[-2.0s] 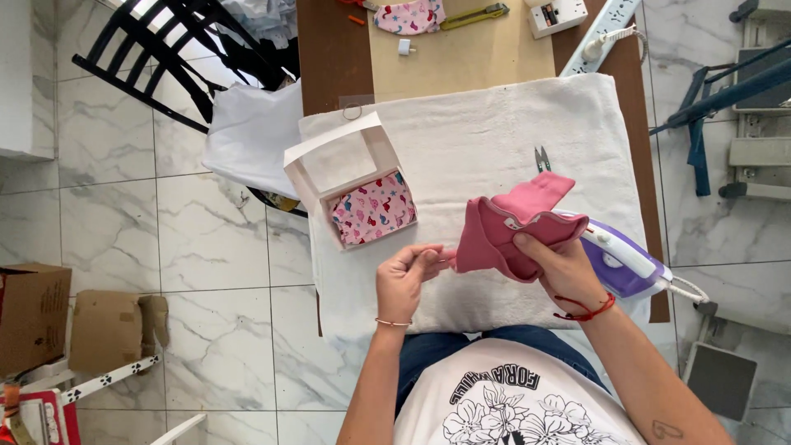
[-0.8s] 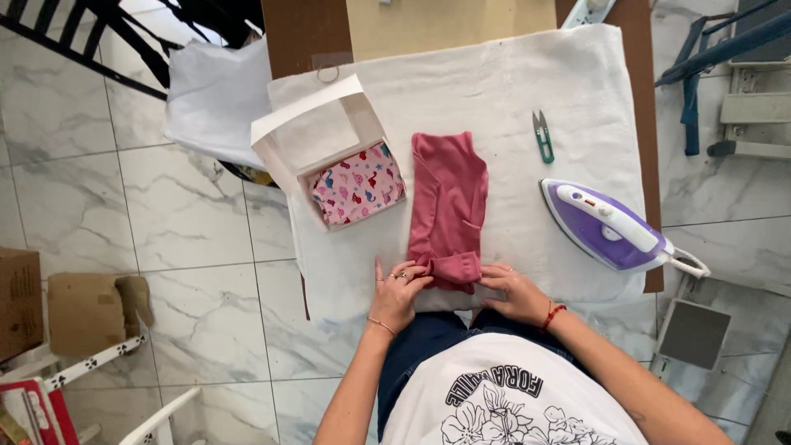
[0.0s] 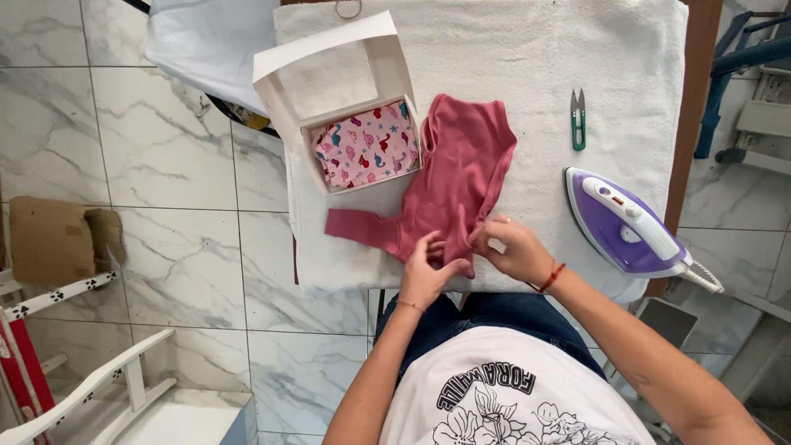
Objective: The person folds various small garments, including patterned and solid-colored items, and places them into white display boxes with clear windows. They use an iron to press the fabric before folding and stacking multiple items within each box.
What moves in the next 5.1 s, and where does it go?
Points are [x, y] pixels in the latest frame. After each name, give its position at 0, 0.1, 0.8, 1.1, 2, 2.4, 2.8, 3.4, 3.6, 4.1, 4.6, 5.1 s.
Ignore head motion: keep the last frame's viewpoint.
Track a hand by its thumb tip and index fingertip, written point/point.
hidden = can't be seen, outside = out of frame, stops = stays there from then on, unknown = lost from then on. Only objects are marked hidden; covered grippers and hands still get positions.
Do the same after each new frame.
dark pink baby bodysuit: [451, 185] [452, 185] [446, 180] [449, 178] [458, 191] [463, 180] [459, 181] [464, 187] [461, 183] [467, 166] [466, 170] [466, 163]
left hand: [465, 259]/[440, 240] [474, 259]/[447, 244] [447, 241]/[459, 213] [458, 250]/[471, 224] [418, 248]/[405, 243] [443, 236]/[428, 231] [428, 220]/[418, 193] [432, 221]/[425, 213] [449, 175]/[448, 163] [480, 180]/[473, 165] [488, 161]/[480, 152] [488, 160]/[470, 168]
right hand: [475, 248]/[482, 251] [475, 229]/[473, 230] [461, 196]/[469, 183] [469, 193]/[467, 169] [454, 154]/[439, 156] [443, 196]/[438, 184] [439, 193]/[440, 183] [495, 140]/[511, 129] [486, 129]/[508, 112] [503, 155]/[506, 143] [509, 145]/[518, 126] [490, 136]/[511, 110]

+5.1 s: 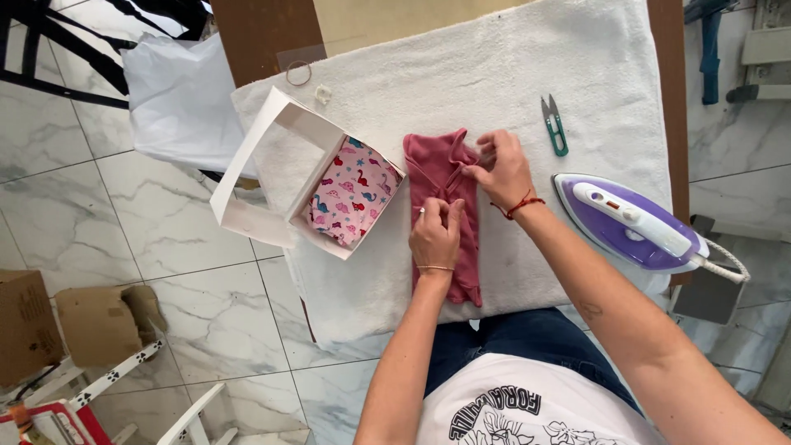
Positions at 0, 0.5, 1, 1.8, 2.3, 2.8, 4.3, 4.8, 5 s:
dark pink baby bodysuit: [445, 204] [443, 238] [457, 248] [451, 252] [446, 253] [453, 251] [322, 210] [334, 199] [330, 197]
purple and white iron: [629, 224] [629, 224] [618, 223] [668, 215] [651, 215] stops
left hand: [463, 204]/[448, 213] [440, 230]/[441, 216] [455, 238]/[457, 209] [411, 307]/[428, 294] [421, 288]/[424, 287] [415, 262]/[410, 254] [301, 246]/[284, 240] [306, 225]/[297, 211] [322, 226]/[301, 205]
right hand: [462, 172]/[476, 143] [450, 193]/[448, 189] [603, 230]/[637, 204] [631, 237]/[665, 232] [500, 288]/[483, 283] [489, 243]/[483, 242] [335, 176]/[351, 173] [333, 178]/[351, 169] [336, 189]/[347, 177]

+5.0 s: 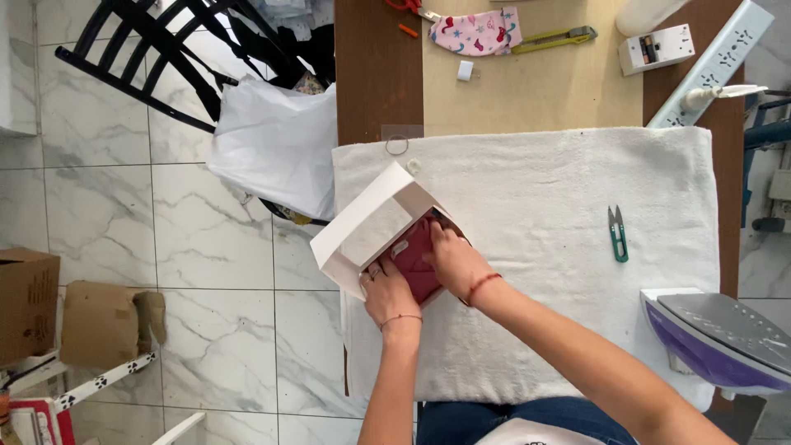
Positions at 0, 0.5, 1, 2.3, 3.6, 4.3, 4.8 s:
white window box: [394, 242] [394, 242] [394, 242] [394, 242] [394, 242] [421, 271] [421, 270]
small pink patterned cloth: [476, 32] [470, 29] [521, 253] [474, 337] [439, 290] [431, 286] [427, 287]
left hand: [398, 285]/[383, 262] [463, 313]/[464, 290] [475, 306]/[490, 278] [436, 334]/[427, 324] [413, 316]/[398, 322] [406, 336]/[413, 317] [422, 337]/[421, 321]
right hand: [427, 257]/[437, 247] [519, 68]/[500, 68] [570, 264]/[576, 249] [493, 310]/[491, 297] [471, 247]/[473, 229] [494, 265]/[466, 262] [496, 268]/[467, 269]

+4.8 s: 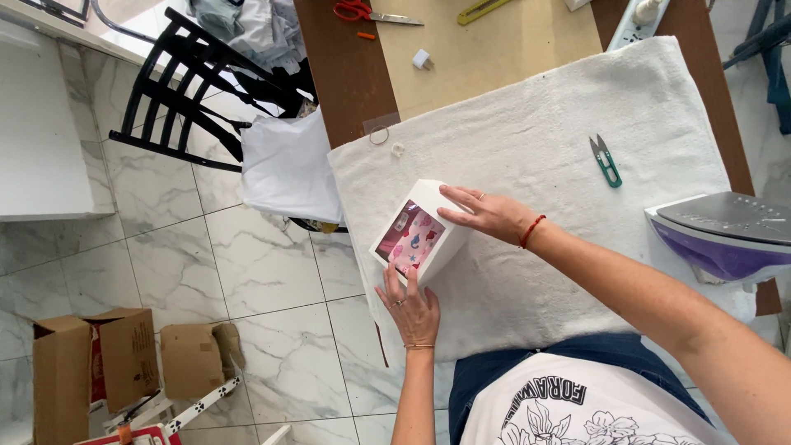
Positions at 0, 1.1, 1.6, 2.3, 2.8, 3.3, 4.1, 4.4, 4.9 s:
dark pink baby bodysuit: [397, 229] [415, 160] hidden hidden hidden hidden hidden hidden hidden
white window box: [420, 235] [437, 176] outside outside outside hidden hidden hidden hidden
small pink patterned cloth: [415, 241] [434, 186] outside outside outside hidden hidden hidden hidden
green thread snips: [604, 162] [604, 162] [604, 162] [604, 162] [604, 162] [565, 161] [436, 136] stops
left hand: [425, 289]/[414, 270] [398, 241]/[397, 223] unknown
right hand: [471, 210]/[441, 214] [493, 167]/[494, 158] outside [519, 177]/[514, 157] [586, 216]/[585, 181] [573, 180]/[564, 159] [389, 158]/[383, 150] [409, 121]/[408, 116] [552, 271]/[548, 275]

